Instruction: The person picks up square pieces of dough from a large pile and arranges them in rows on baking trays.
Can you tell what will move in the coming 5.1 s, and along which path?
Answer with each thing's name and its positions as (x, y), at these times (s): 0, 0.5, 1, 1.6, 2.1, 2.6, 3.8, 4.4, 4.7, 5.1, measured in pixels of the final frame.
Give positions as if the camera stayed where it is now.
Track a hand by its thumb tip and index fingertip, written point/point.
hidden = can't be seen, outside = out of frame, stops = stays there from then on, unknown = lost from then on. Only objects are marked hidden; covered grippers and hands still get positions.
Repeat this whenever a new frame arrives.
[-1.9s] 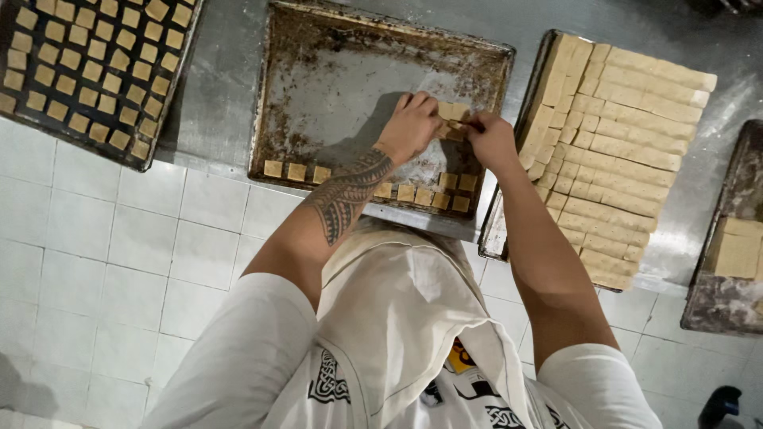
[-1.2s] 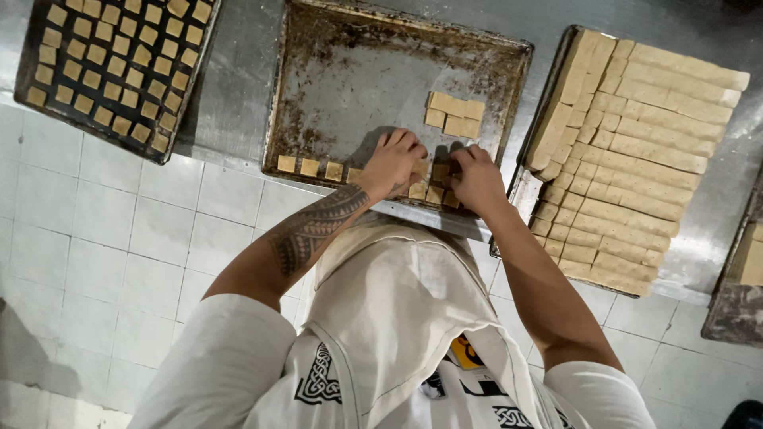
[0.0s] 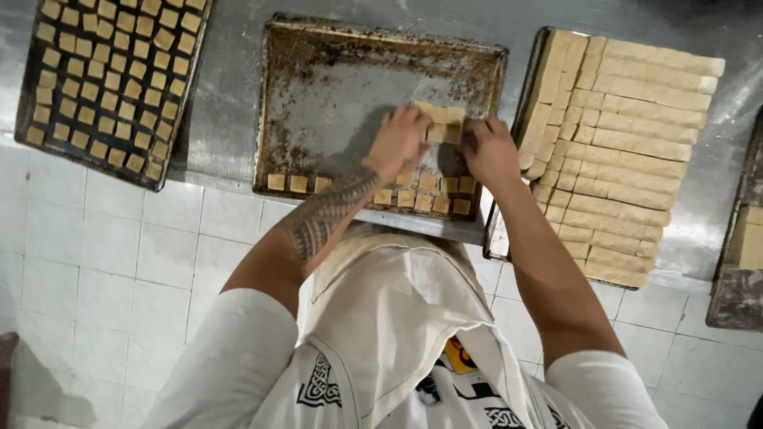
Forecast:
square dough piece: hidden hidden (424, 109) (398, 76) (360, 167) hidden (368, 179) stops
square dough piece: hidden hidden (444, 106) (433, 111) (380, 173) (399, 172) (387, 180) stops
square dough piece: hidden hidden hidden hidden hidden hidden hidden (423, 113) (361, 134) (310, 160)
square dough piece: hidden hidden hidden hidden hidden hidden hidden (457, 111) (443, 103) (436, 102)
left hand: (426, 150)/(430, 127) (418, 117)/(422, 105) (411, 115)/(418, 109) (408, 79)/(403, 58) (358, 169)/(370, 141) (372, 180)/(378, 152) (436, 115)/(430, 114) (420, 110)/(416, 116) (353, 124)/(358, 122) (314, 153)/(308, 160)
right hand: (466, 144)/(468, 129) (456, 119)/(452, 111) (453, 109)/(454, 101) (438, 115)/(443, 112) (384, 172)/(388, 159) (410, 173)/(399, 153) (463, 127)/(462, 117) (455, 119)/(460, 111) (441, 106)/(452, 99) (430, 102)/(436, 96)

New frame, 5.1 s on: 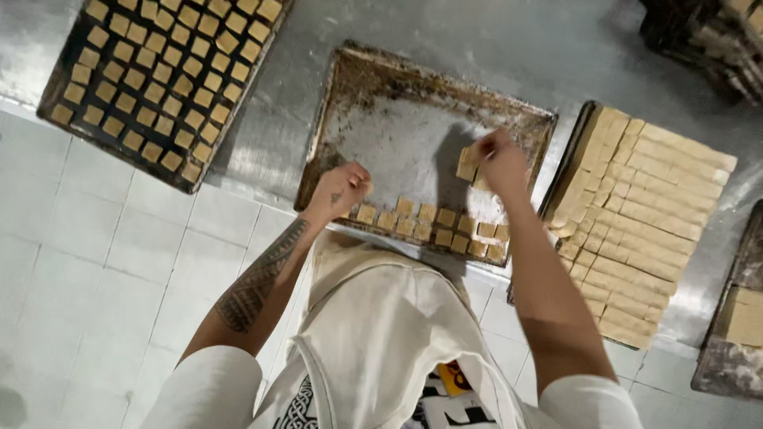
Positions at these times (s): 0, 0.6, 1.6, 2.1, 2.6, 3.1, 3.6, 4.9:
square dough piece: (484, 150) (399, 201) hidden hidden hidden hidden hidden hidden
square dough piece: hidden hidden (450, 163) (421, 148) (335, 166) (350, 180) (349, 184) (300, 184)
square dough piece: hidden hidden hidden (476, 161) (394, 171) (375, 186) (373, 184) (325, 186)
left hand: (366, 180)/(358, 185) (371, 204)/(377, 184) (456, 156)/(457, 145) (423, 145)/(420, 141) (336, 169)/(335, 163) (340, 188)/(347, 168) (340, 192)/(344, 167) (454, 181)/(465, 145)
right hand: (479, 149)/(485, 145) (404, 203)/(398, 188) (495, 172)/(496, 149) (478, 168)/(487, 163) (384, 173)/(390, 165) (380, 197)/(376, 174) (379, 198)/(377, 173) (479, 183)/(481, 156)

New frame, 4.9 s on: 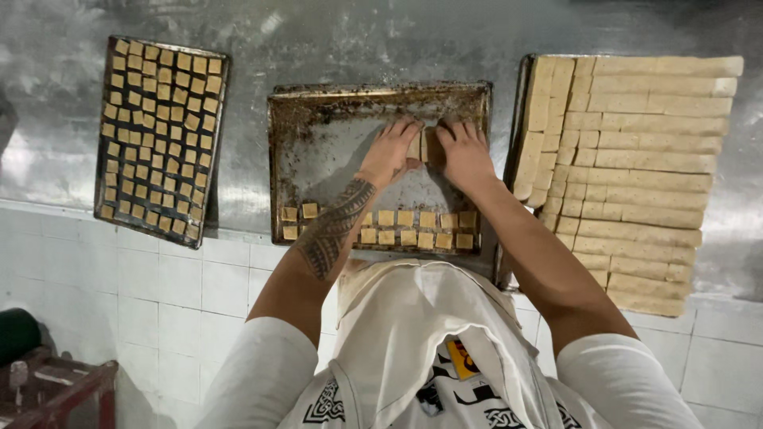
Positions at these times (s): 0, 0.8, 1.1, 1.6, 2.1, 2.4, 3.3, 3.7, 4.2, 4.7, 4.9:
square dough piece: hidden (408, 145) (371, 167) (370, 180) (447, 187) (445, 184) hidden hidden (467, 183) stops
square dough piece: hidden hidden hidden (411, 126) (470, 181) (470, 183) hidden hidden hidden hidden hidden
square dough piece: hidden hidden hidden hidden hidden hidden (423, 140) (397, 155) (404, 170) (434, 178) (437, 177)
square dough piece: hidden hidden hidden hidden hidden hidden hidden (405, 153) (455, 162) (455, 179) (458, 178)
left hand: (420, 164)/(418, 126) (400, 147)/(394, 149) (352, 162)/(359, 164) (346, 179)/(349, 178) (440, 189)/(436, 183) (440, 192)/(441, 170) (409, 139)/(411, 121) (382, 153)/(384, 147) (396, 172)/(390, 166) (418, 186)/(421, 162) (426, 188)/(429, 164)
right hand: (448, 159)/(440, 131) (438, 150)/(438, 136) (415, 143)/(416, 127) (402, 132)/(403, 124) (464, 188)/(467, 177) (478, 188)/(468, 165) (424, 163)/(424, 148) (409, 163)/(402, 145) (445, 165)/(452, 157) (466, 181)/(459, 160) (471, 185)/(461, 162)

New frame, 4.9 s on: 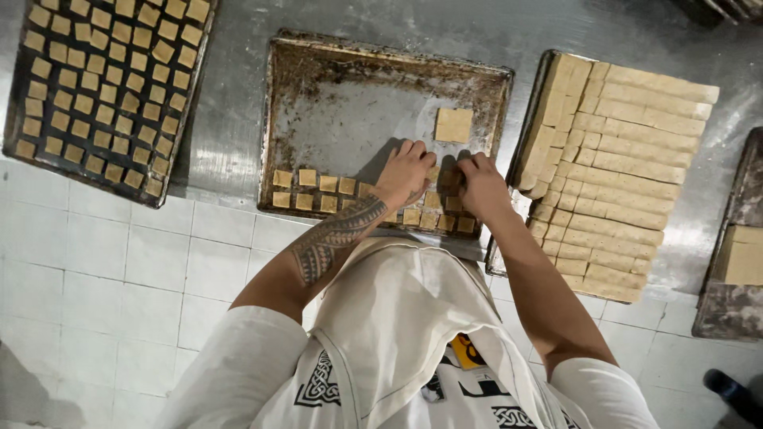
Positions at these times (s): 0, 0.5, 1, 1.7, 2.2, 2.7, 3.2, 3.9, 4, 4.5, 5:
square dough piece: hidden hidden (454, 121) (449, 121) (372, 171) (366, 167) (391, 169) (378, 165) (376, 165) (367, 162) (367, 162)
square dough piece: hidden hidden (471, 122) (469, 122) (389, 173) (381, 171) (411, 170) (403, 174) stops
square dough piece: hidden hidden hidden hidden (445, 117) (445, 117) (445, 117) (448, 118) (448, 119) (384, 93) (338, 159)
square dough piece: hidden hidden hidden hidden (463, 119) (463, 119) (463, 119) (468, 121) (469, 121) (475, 102) (365, 156)
left hand: (424, 184)/(431, 160) (411, 183)/(419, 160) (446, 157)/(450, 133) (452, 122)/(445, 123) (379, 165)/(373, 164) (361, 179)/(365, 156) (387, 182)/(391, 159) (451, 129)/(454, 114) (453, 124)/(454, 116) (378, 90)/(377, 86) (337, 158)/(333, 154)
right hand: (465, 188)/(460, 164) (453, 188)/(446, 163) (475, 149)/(477, 131) (480, 134)/(478, 125) (399, 168)/(397, 155) (403, 178)/(394, 152) (425, 180)/(420, 155) (483, 131)/(481, 117) (485, 131)/(483, 116) (480, 104)/(486, 101) (364, 156)/(361, 145)

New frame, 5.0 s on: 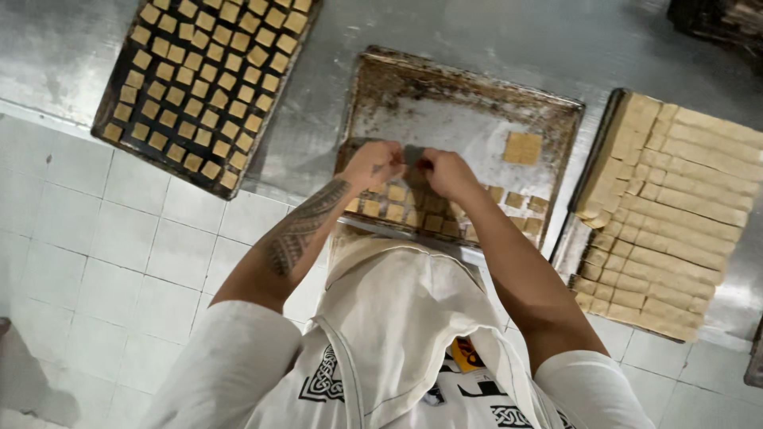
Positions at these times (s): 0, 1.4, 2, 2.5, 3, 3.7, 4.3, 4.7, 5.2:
square dough piece: (395, 170) (411, 169) stops
square dough piece: (515, 139) hidden (525, 150) (394, 141) (378, 166) (373, 161) (368, 156) stops
square dough piece: (532, 142) hidden (550, 155) (497, 157) (405, 166) (397, 162) (390, 159) stops
square dough piece: hidden hidden hidden hidden (523, 158) (523, 158) (531, 148) (528, 164) (535, 181)
square dough piece: hidden hidden hidden (549, 159) (549, 159) (537, 157) (536, 153) (533, 171) (556, 187)
left hand: (399, 168)/(396, 164) (497, 153)/(504, 133) (510, 157)/(513, 151) (388, 132)/(385, 134) (382, 168)/(381, 152) (414, 147)/(414, 134) (500, 160)/(505, 139) (501, 177)/(511, 156) (517, 174)/(525, 153)
right hand: (425, 169)/(423, 159) (532, 155)/(535, 138) (539, 167)/(538, 153) (487, 157)/(495, 145) (415, 169)/(412, 148) (534, 166)/(543, 151) (534, 164)/(533, 140) (538, 179)/(535, 156) (589, 200)/(602, 189)

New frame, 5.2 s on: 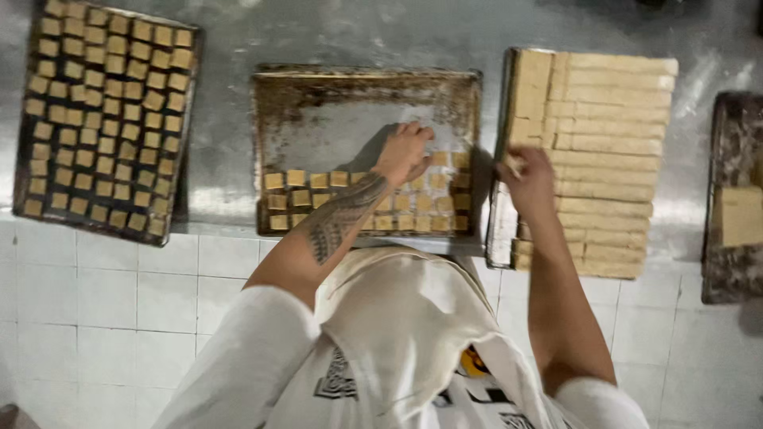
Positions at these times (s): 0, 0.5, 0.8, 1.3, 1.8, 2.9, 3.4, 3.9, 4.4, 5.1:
square dough piece: hidden hidden hidden hidden (575, 271) (395, 160) (389, 155) (405, 165) (418, 160) (418, 160)
square dough piece: hidden hidden hidden hidden (613, 279) (482, 198) (420, 154) (430, 158) stops
left hand: (433, 159)/(434, 137) (528, 123)/(536, 98) (545, 150)/(553, 124) (505, 217)/(500, 209) (524, 276)/(529, 254) (397, 152)/(394, 150) (399, 158)/(400, 139) (415, 167)/(414, 148) (495, 237)/(496, 222) (513, 248)/(506, 241)
right hand: (501, 166)/(511, 153) (555, 238)/(555, 233) (613, 251)/(626, 244) (618, 276)/(629, 271) (568, 283)/(574, 269) (478, 186)/(487, 181) (440, 159)/(432, 139) (481, 147)/(487, 131) (568, 236)/(568, 228) (532, 255)/(536, 239)

